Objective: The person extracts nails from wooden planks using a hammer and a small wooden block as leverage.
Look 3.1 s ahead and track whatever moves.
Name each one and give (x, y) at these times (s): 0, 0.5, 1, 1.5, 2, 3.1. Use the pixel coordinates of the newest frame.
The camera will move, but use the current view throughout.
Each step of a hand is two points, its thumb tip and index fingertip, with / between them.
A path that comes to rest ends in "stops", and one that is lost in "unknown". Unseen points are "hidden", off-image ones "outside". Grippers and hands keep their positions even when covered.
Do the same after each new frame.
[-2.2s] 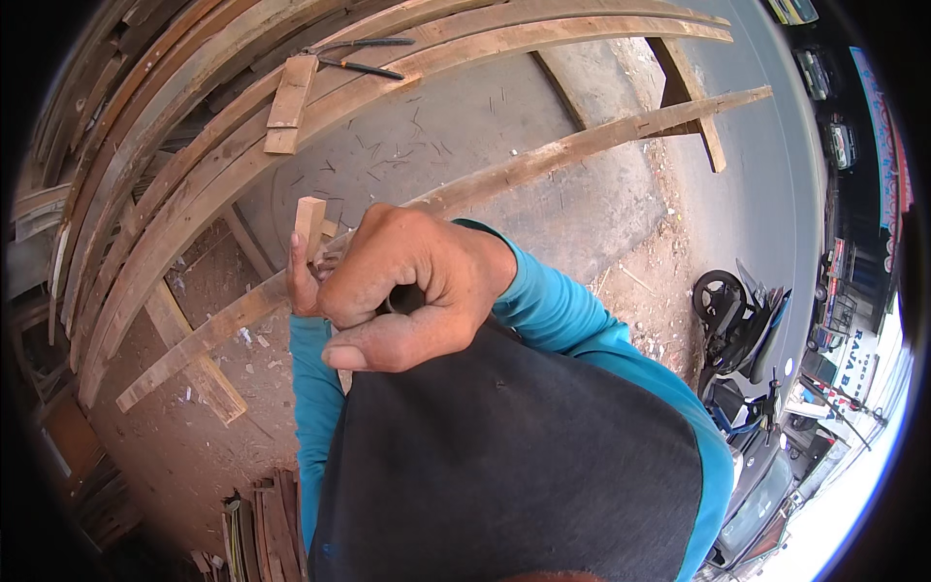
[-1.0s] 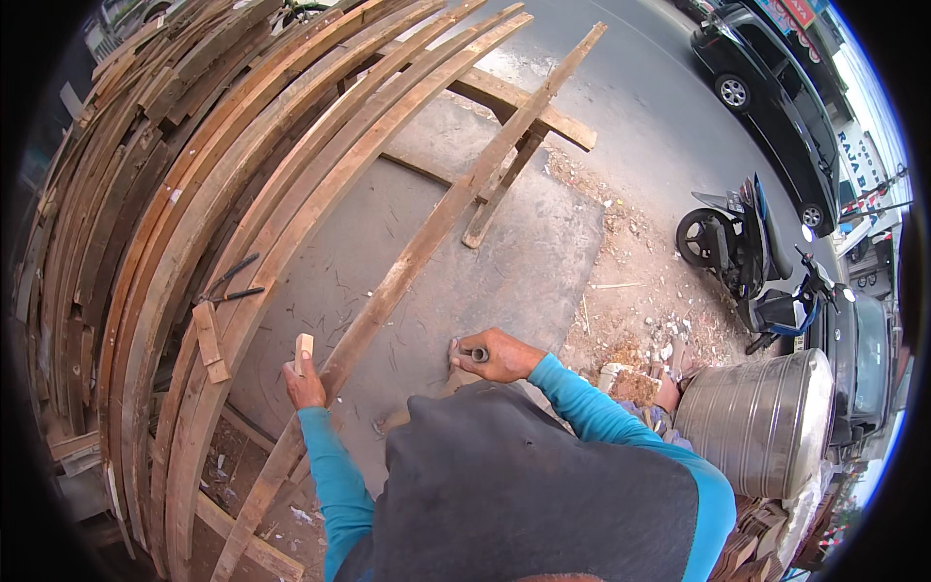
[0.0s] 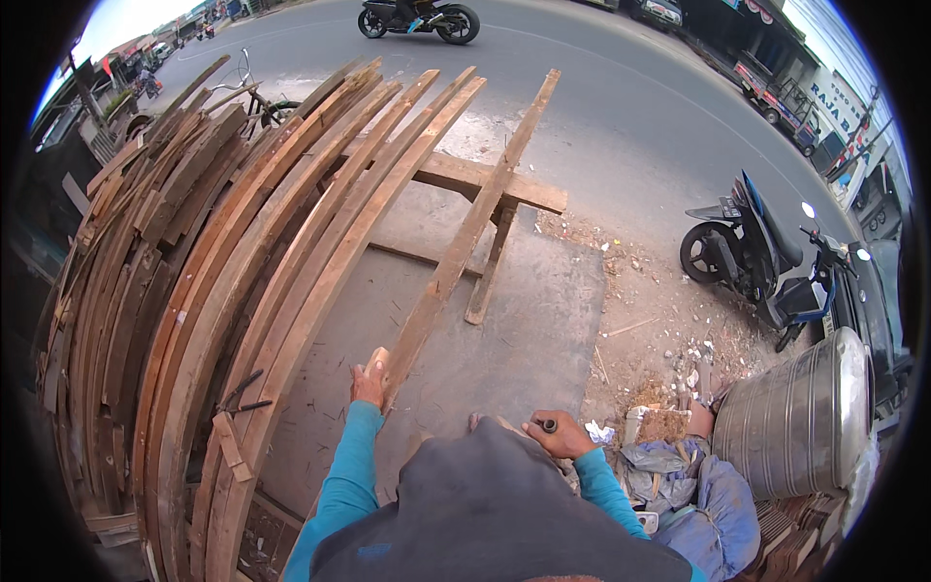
claw hammer with dark pipe handle: (545, 426) (486, 410) (471, 406) (404, 415) (403, 391) (474, 181)
small wooden block: (377, 361) (346, 400) (317, 439) (291, 474) (305, 475) (396, 313)
long wooden plank with nails: (403, 354) (395, 400) (375, 427) (351, 451) (361, 454) (407, 316)
left hand: (379, 361)/(364, 368) (371, 367)/(367, 376) (328, 436)/(334, 441) (283, 470)/(282, 475) (293, 475)/(291, 481) (402, 315)/(388, 318)
right hand: (525, 427)/(534, 434) (464, 414)/(477, 416) (449, 411)/(464, 413) (384, 420)/(401, 421) (378, 396)/(394, 397) (458, 175)/(459, 189)

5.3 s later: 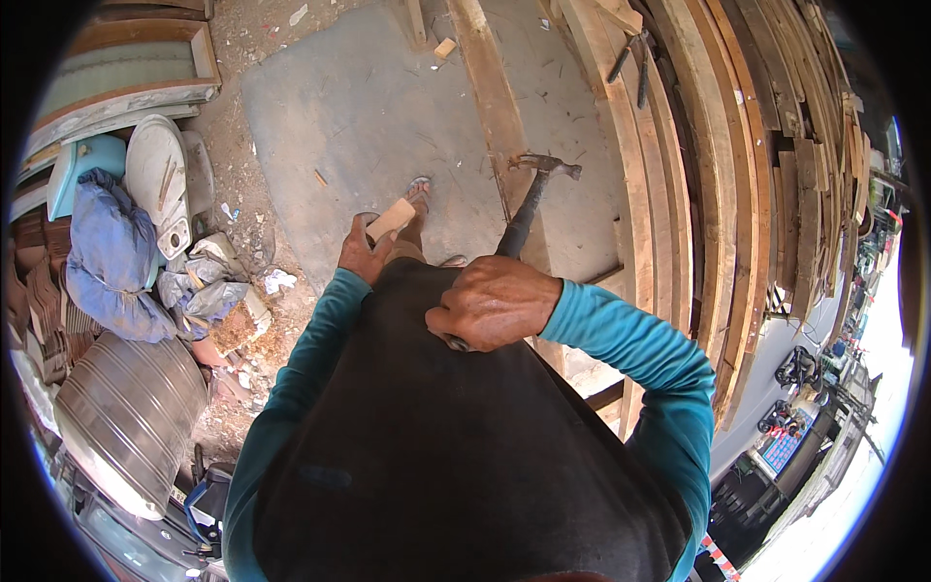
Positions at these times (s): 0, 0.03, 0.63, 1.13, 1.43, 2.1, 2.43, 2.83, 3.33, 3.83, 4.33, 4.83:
claw hammer with dark pipe handle: (521, 223) (521, 230) (518, 299) (534, 247) (502, 109) (540, 150) (543, 121) (527, 79) (528, 66) (511, 35) (559, 69) (584, 94)
small wooden block: (390, 220) (393, 228) (476, 235) (543, 242) (579, 247) (527, 215) (523, 185) (514, 186) (519, 183) (508, 178) (520, 189) (520, 189)
left hand: (393, 235)/(375, 218) (397, 243)/(378, 227) (509, 320)/(509, 295) (568, 268)/(576, 246) (562, 258)/(568, 238) (512, 241)/(503, 212) (511, 204)/(501, 173) (508, 188)/(501, 159) (504, 178)/(501, 150) (496, 157)/(485, 129) (525, 72)/(468, 61) (532, 78)/(468, 68)
right hand: (461, 328)/(461, 315) (464, 336)/(464, 322) (471, 367)/(480, 368) (486, 244)/(506, 239) (456, 54)/(475, 68) (458, 34)/(486, 62) outside/(527, 28) outside outside outside outside outside/(565, 12)

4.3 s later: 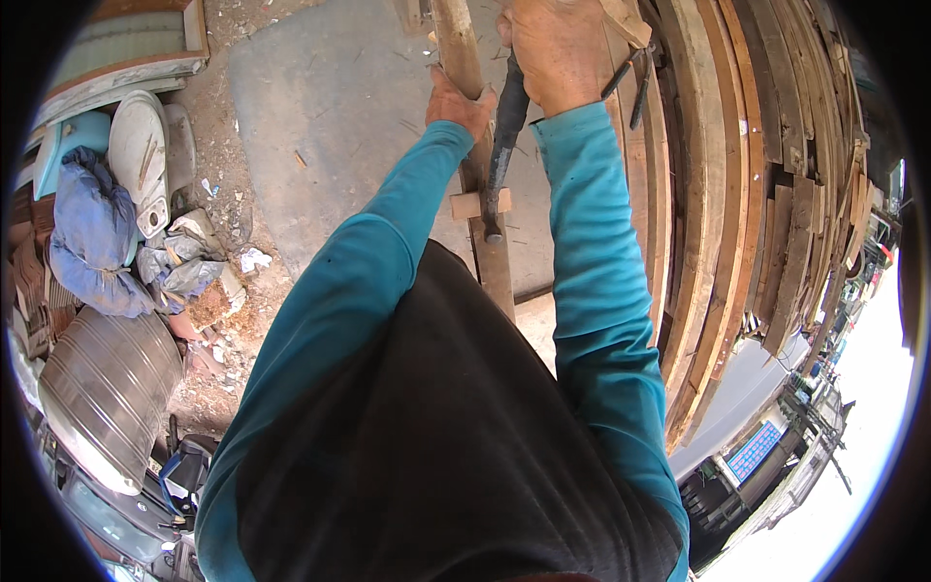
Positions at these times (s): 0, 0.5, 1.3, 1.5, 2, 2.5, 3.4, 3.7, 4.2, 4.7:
claw hammer with dark pipe handle: (508, 128) (517, 187) (471, 253) (447, 231) (464, 290) (389, 280) (460, 390) (472, 412) (555, 464) (538, 476)
small wooden block: (480, 204) (480, 204) (480, 204) (480, 204) (480, 204) (480, 204) (480, 204) (476, 218) (501, 248) (504, 279)
long wooden plank with nails: (474, 145) (475, 148) (488, 148) (488, 147) (490, 155) (498, 157) (474, 163) stops
left hand: (497, 91)/(438, 71) (503, 101)/(435, 81) (492, 118)/(435, 96) (489, 110)/(430, 87) (490, 116)/(441, 98) (477, 108)/(431, 92) (449, 161)/(414, 129) (450, 263)/(465, 220) (496, 302)/(521, 284) (504, 331)/(522, 311)
right hand: outside (518, 27)/(516, 66) (522, 123)/(496, 159) (511, 100)/(481, 141) (549, 217)/(522, 229) (489, 322)/(466, 300) (493, 457)/(489, 431) (491, 468)/(489, 451) (558, 500)/(547, 481) (571, 489)/(556, 479)

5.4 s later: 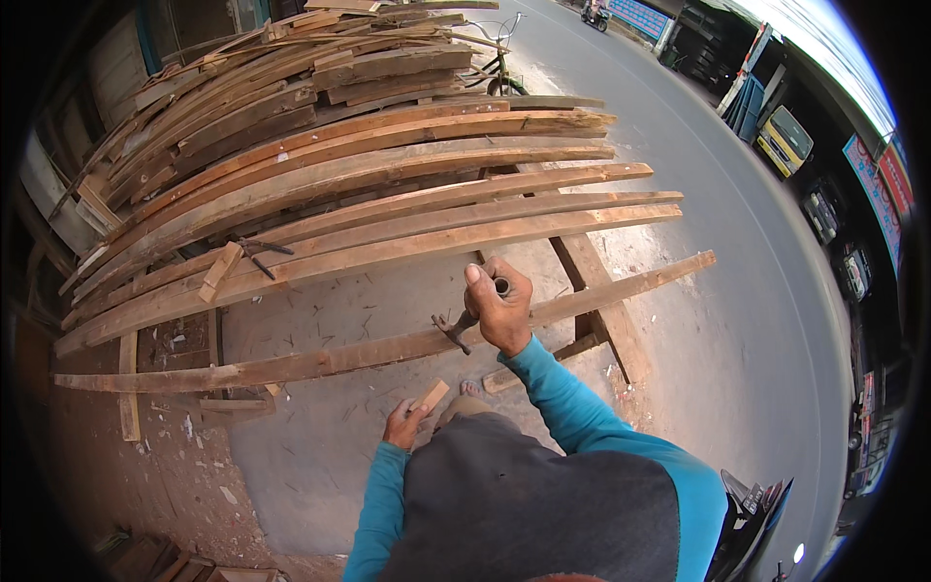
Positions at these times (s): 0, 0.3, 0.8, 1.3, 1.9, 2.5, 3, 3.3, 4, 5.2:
claw hammer with dark pipe handle: (470, 317) (471, 298) (574, 252) (634, 243) (686, 282) (653, 261) (651, 233) (639, 233) (638, 237) (675, 227)
small wooden block: (431, 397) (433, 396) (490, 372) (480, 331) (469, 350) (461, 378) (548, 333) (551, 318) (494, 289) (535, 301)
long wooden plank with nails: (349, 358) (349, 358) (349, 358) (402, 329) (415, 343) (440, 334) (440, 334) (463, 323) (431, 341) (433, 343)
left hand: (421, 404)/(421, 399) (422, 390)/(427, 387) (493, 346)/(489, 351) (478, 301)/(478, 309) (460, 325)/(458, 328) (447, 356)/(454, 363) (534, 302)/(536, 312) (545, 283)/(557, 293) (483, 269)/(492, 277) (550, 296)/(529, 305)
right hand: (467, 269)/(478, 292) (465, 256)/(477, 274) (581, 219)/(579, 238) (632, 220)/(626, 239) (718, 263)/(704, 277) (720, 223)/(705, 245) (691, 197)/(684, 216) (681, 211)/(677, 229) (636, 218)/(639, 231) (678, 205)/(678, 213)

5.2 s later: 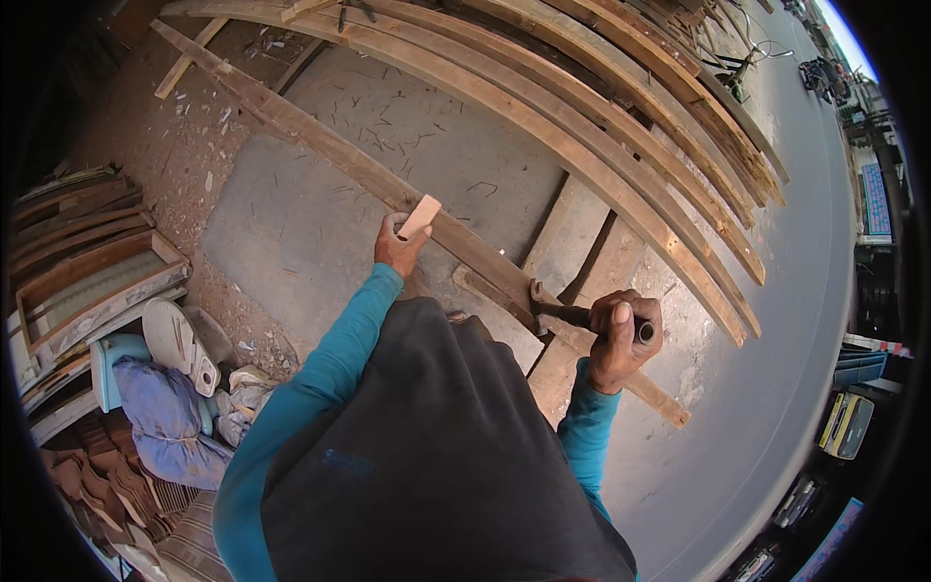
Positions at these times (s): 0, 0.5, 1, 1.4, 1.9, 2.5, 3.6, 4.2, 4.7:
claw hammer with dark pipe handle: (579, 316) (351, 200) (259, 158) (257, 163) (272, 138) (233, 215) (246, 176) (265, 161) (349, 152)
small wooden block: (419, 218) (387, 219) (378, 236) (390, 228) stops
long wooden plank with nails: (371, 176) (371, 176) (371, 176) (371, 176) (305, 151) (353, 178) (308, 167) (312, 157) (326, 156)
left hand: (424, 225)/(402, 214) (382, 226)/(365, 220) (359, 231)/(345, 223) (326, 199)/(318, 210) (336, 152)/(304, 171) (331, 164)/(294, 180) (323, 161)/(287, 174) (330, 159)/(297, 177) (364, 145)/(325, 159)
right hand: (622, 296)/(616, 308) (375, 141)/(396, 166) (235, 116)/(252, 123) (226, 125)/(249, 130) (235, 139)/(257, 145) (222, 172)/(250, 194) (239, 170)/(264, 184) (265, 171)/(275, 178) (329, 144)/(337, 158)

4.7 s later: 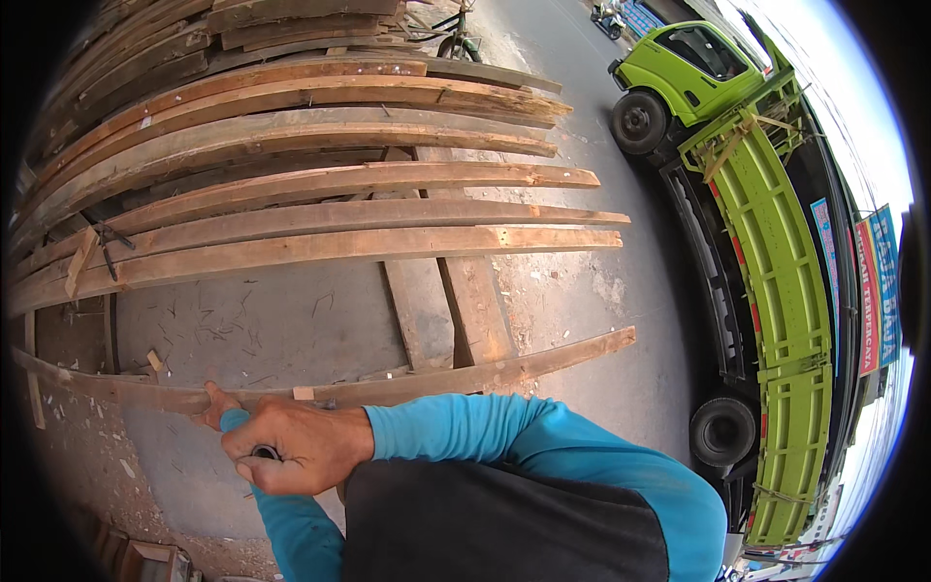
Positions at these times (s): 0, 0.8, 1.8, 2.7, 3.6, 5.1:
claw hammer with dark pipe handle: (265, 454) (289, 564) (293, 551) (368, 517) (284, 577) (400, 531)
small wooden block: (303, 394) (303, 394) (303, 394) (303, 394) (358, 439) (352, 421)
long wooden plank with nails: (204, 402) (222, 426) (217, 424) (232, 419) (277, 426) (277, 426)
left hand: (225, 364)/(204, 404) (222, 417)/(209, 449) (231, 409)/(211, 438) (223, 404)/(212, 448) (366, 471)/(351, 477) (365, 439)/(348, 448)
right hand: (240, 470)/(261, 470) (282, 560)/(313, 551) (316, 552)/(340, 541) (437, 513)/(437, 504) (177, 561)/(222, 558) (445, 496)/(452, 488)

